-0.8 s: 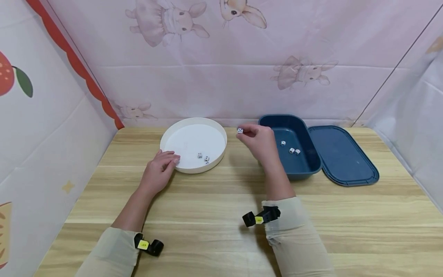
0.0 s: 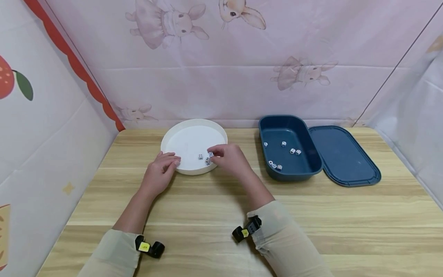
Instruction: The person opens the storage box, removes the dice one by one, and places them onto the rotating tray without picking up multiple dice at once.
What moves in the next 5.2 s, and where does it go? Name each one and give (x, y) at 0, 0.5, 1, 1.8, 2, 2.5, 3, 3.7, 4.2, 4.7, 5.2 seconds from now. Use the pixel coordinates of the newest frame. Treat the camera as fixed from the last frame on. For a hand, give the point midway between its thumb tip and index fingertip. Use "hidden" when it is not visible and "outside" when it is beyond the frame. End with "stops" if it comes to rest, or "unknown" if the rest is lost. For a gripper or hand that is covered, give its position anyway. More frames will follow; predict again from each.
small white die: (211, 154) (209, 157) (190, 162) stops
right hand: (206, 155) (204, 157) (205, 157) (248, 129) (265, 130) (270, 139) (271, 140) (270, 144) (265, 151) stops

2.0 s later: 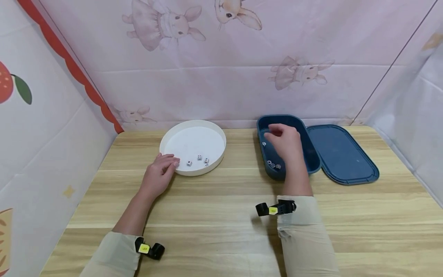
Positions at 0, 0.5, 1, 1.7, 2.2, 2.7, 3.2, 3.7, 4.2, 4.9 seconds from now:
small white die: hidden hidden hidden hidden hidden hidden hidden (268, 147) (268, 142) (265, 129)
right hand: (263, 130) (268, 139) (269, 139) (268, 143) (264, 151) (262, 151) (264, 148) (264, 147) (263, 143) (259, 129)

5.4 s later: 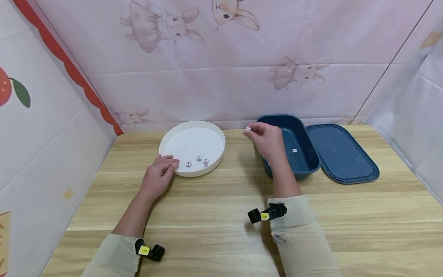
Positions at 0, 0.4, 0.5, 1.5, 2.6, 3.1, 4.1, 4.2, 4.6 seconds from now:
small white die: (248, 129) (227, 138) (224, 141) (208, 160) (205, 166) stops
right hand: (242, 129) (221, 140) (218, 142) (204, 159) (221, 148) (261, 142) (266, 160) stops

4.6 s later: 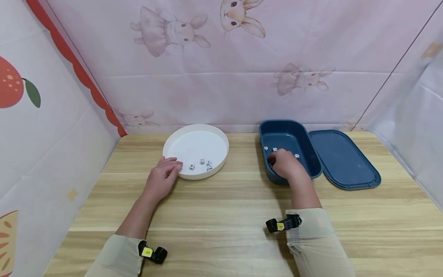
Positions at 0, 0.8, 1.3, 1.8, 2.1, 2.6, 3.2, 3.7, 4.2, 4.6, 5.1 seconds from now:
small white die: hidden hidden hidden (270, 145) (268, 133) (222, 157) (211, 166) (201, 162) (200, 166) (200, 179) (200, 179)
right hand: (267, 163) (267, 163) (266, 163) (265, 145) (262, 132) (216, 157) (206, 167) (197, 163) (196, 166) (197, 165) (213, 148)

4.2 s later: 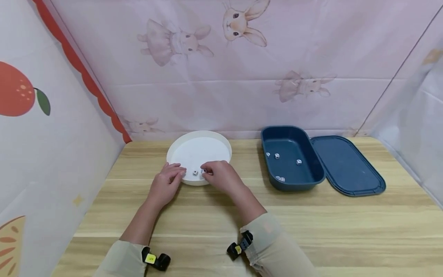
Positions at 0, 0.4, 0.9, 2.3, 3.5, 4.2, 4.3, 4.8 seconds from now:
small white die: (204, 171) (205, 184) stops
right hand: (199, 172) (200, 170) (216, 154) (269, 158) (268, 165) (267, 163) (267, 162) (269, 157)

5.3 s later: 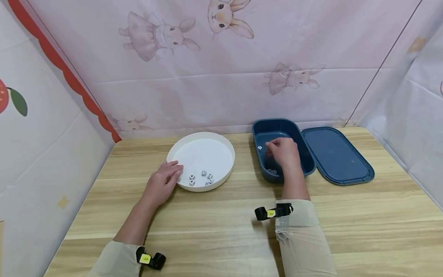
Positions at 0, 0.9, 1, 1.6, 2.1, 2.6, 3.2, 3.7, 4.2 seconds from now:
small white die: (265, 148) (268, 141) (268, 141) (269, 136) (263, 130) (251, 131) (231, 140) (220, 154) (221, 165)
right hand: (263, 144) (263, 140) (264, 140) (264, 136) (258, 130) (246, 131) (225, 141) (215, 155) (215, 158)

